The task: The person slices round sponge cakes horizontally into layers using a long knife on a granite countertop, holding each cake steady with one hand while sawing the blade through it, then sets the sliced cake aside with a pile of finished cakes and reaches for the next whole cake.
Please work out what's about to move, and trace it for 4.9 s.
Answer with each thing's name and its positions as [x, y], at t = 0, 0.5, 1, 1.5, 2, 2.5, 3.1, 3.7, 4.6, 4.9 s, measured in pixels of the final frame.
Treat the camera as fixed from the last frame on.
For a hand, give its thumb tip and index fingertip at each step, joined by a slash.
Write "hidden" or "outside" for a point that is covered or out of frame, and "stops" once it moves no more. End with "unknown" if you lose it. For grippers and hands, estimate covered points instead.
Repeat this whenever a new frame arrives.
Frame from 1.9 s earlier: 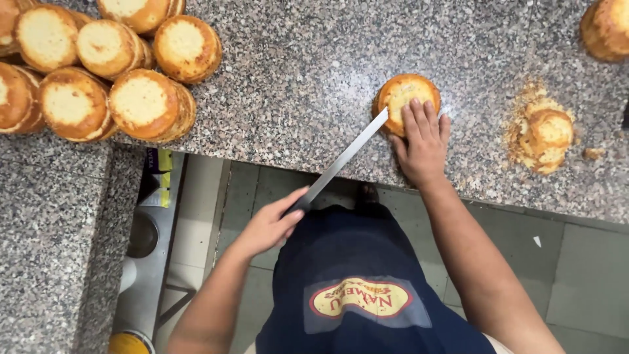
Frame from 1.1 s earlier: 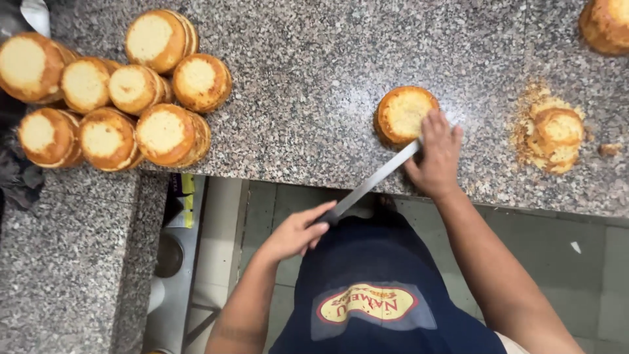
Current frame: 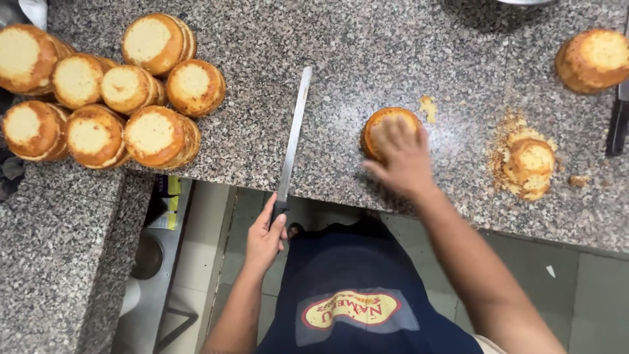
long knife with black handle: [293, 143] [348, 151] [425, 128] [448, 155] [407, 172] [344, 135] [286, 125] [303, 216] [255, 245] [274, 203]
round sponge cake: [391, 135] [449, 117] outside [581, 133] [478, 138] [414, 142] [414, 136] stops
left hand: [283, 216]/[275, 195] [325, 211]/[324, 187] [372, 186]/[382, 162] [398, 221]/[401, 196] [366, 226]/[370, 201] [311, 219]/[310, 192] [274, 204]/[269, 177] [268, 277]/[265, 255] [245, 295]/[249, 307] [247, 261]/[245, 272]
right hand: [373, 154]/[386, 119] [480, 113]/[463, 92] outside outside/[615, 116] [551, 141]/[506, 113] [395, 162]/[411, 135] [412, 165]/[417, 143] [395, 200]/[401, 176] [320, 215]/[315, 200] [313, 209]/[308, 194]

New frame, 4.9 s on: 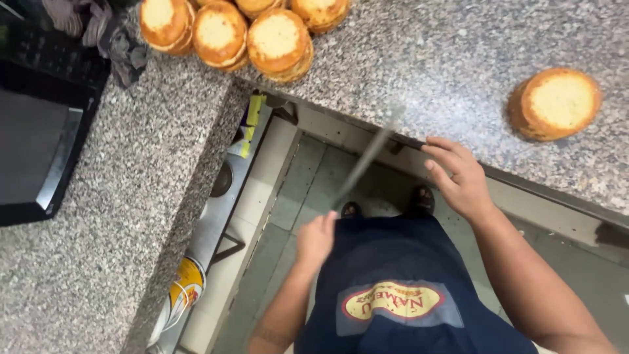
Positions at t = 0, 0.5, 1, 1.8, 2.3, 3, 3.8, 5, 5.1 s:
long knife with black handle: [366, 160] [512, 150] [539, 142] [520, 121] [517, 92] [484, 138] [512, 139] [481, 168] [487, 161]
round sponge cake: [554, 104] [554, 104] [554, 104] [554, 104] [554, 104] [554, 104] [573, 130] [579, 133] [575, 128]
left hand: [331, 212]/[325, 224] [446, 196]/[432, 214] [474, 196]/[462, 213] [467, 174]/[460, 190] [457, 181]/[455, 177] [437, 204]/[434, 188] [454, 202]/[454, 180] [421, 210]/[430, 190] [428, 202]/[437, 183]
right hand: [427, 165]/[424, 149] [575, 118]/[592, 99] outside outside outside outside [585, 137]/[616, 108] [595, 117]/outside [597, 115]/[623, 100]

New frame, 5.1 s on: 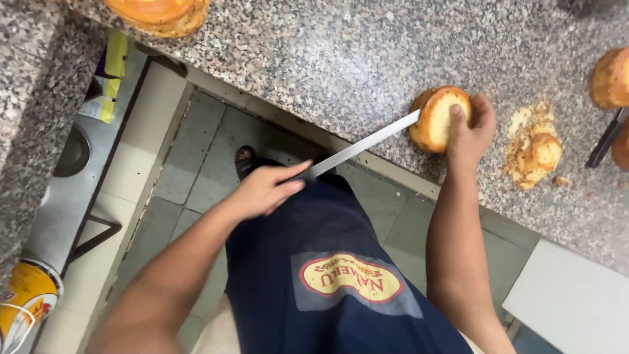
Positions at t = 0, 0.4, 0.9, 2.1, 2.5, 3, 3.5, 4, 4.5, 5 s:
long knife with black handle: [366, 144] [364, 149] [377, 147] [369, 169] [376, 177] [367, 187] [320, 91] [247, 42] [355, 115] [380, 122]
round sponge cake: [440, 119] [438, 126] [443, 116] [452, 122] [459, 132] [437, 130] stops
round cake slice with golden crust: hidden hidden hidden hidden hidden [443, 129] [462, 132] [311, 45] [244, 24] [244, 24]
left hand: [304, 184]/[317, 162] [295, 186]/[309, 165] [315, 183]/[327, 161] [304, 192]/[319, 173] [311, 201]/[324, 181] [271, 219]/[285, 195] [266, 161]/[264, 136] [220, 181]/[200, 156] [295, 197]/[294, 170] [320, 184]/[321, 162]
right hand: [457, 109]/[476, 99] [457, 111]/[495, 95] [470, 118]/[499, 110] [470, 118]/[505, 117] [470, 131]/[504, 127] [480, 123]/[480, 122] [468, 128]/[467, 121] [352, 42]/[346, 19] [488, 127]/[481, 125] [483, 147]/[493, 139]

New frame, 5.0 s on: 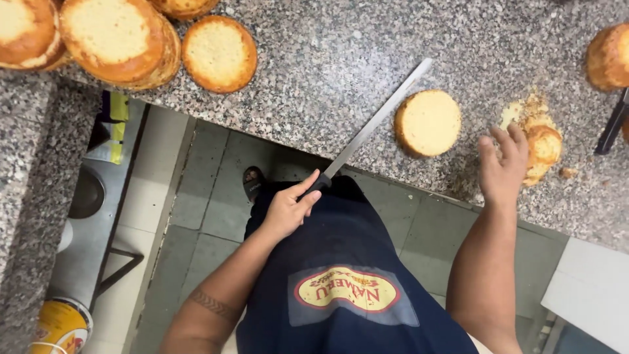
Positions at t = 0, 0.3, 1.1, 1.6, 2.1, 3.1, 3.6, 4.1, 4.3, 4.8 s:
long knife with black handle: [371, 126] [369, 137] [390, 121] [393, 123] [395, 133] [365, 172] [334, 196] [212, 135] [210, 140] [220, 147]
round sponge cake: [428, 123] [425, 123] [421, 127] [425, 119] [429, 120] [426, 124] [438, 129] [441, 142] stops
round cake slice with golden crust: [219, 54] [219, 54] [219, 54] [219, 54] [219, 54] [219, 54] [219, 54] [213, 42] [219, 60] [356, 57]
left hand: [318, 195]/[318, 172] [309, 206]/[310, 181] [331, 174]/[336, 150] [337, 169]/[345, 145] [338, 172]/[349, 148] [308, 203]/[321, 183] [251, 228]/[263, 208] [206, 202]/[212, 193] [208, 219]/[210, 205] [215, 213]/[201, 196]
right hand: [482, 140]/[493, 130] [426, 119]/[449, 92] [424, 112]/[447, 97] [434, 109]/[454, 105] [452, 112]/[481, 100] [451, 114]/[491, 108] [469, 125]/[501, 114] [427, 84]/[424, 77] [351, 86]/[341, 73] [413, 74]/[357, 45]

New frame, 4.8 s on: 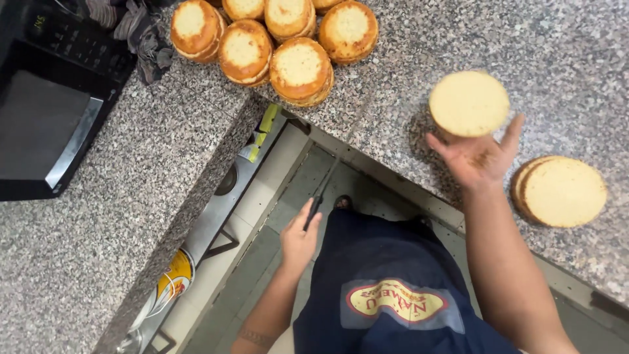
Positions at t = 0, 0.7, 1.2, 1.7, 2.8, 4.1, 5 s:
long knife with black handle: [335, 162] [332, 142] [451, 142] [428, 133] [319, 57] [369, 67] [505, 176]
round sponge cake: [560, 192] [560, 192] [554, 170] [560, 177] [369, 18] [310, 10] [310, 10]
round cake slice with golden crust: [469, 104] [624, 183] [562, 168] [558, 174] [376, 14] [309, 5] [309, 5]
left hand: [319, 214]/[312, 198] [320, 203]/[312, 187] [393, 207]/[390, 190] [389, 206]/[385, 191] [303, 167]/[291, 152] [361, 140]/[352, 117] [443, 244]/[445, 222]
right hand: [527, 120]/[472, 94] outside [525, 196]/[562, 167] [546, 167]/[583, 150] [405, 0]/outside [528, 234]/[527, 227] outside

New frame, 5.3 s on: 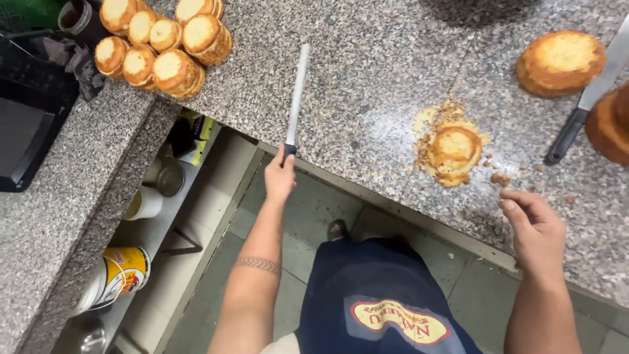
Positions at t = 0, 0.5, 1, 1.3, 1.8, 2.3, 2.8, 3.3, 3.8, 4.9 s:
long knife with black handle: [297, 100] [272, 139] [318, 118] [400, 146] [332, 116] [330, 108] [324, 183] [314, 120] [262, 174] [403, 145]
left hand: [301, 160]/[293, 145] [286, 203]/[274, 188] [310, 186]/[300, 168] [361, 204]/[361, 182] [315, 183]/[312, 164] [309, 163]/[311, 142] [284, 228]/[285, 210] [303, 173]/[306, 191] [264, 225]/[269, 238] [366, 203]/[367, 179]
right hand: [503, 203]/[504, 195] [543, 202]/[541, 198] [491, 204]/[491, 200] [433, 209]/[437, 195] [383, 164]/[404, 132] [379, 184]/[392, 149] [411, 152]/[418, 137] [398, 169]/[403, 159] [394, 170]/[397, 160] [404, 202]/[405, 189]

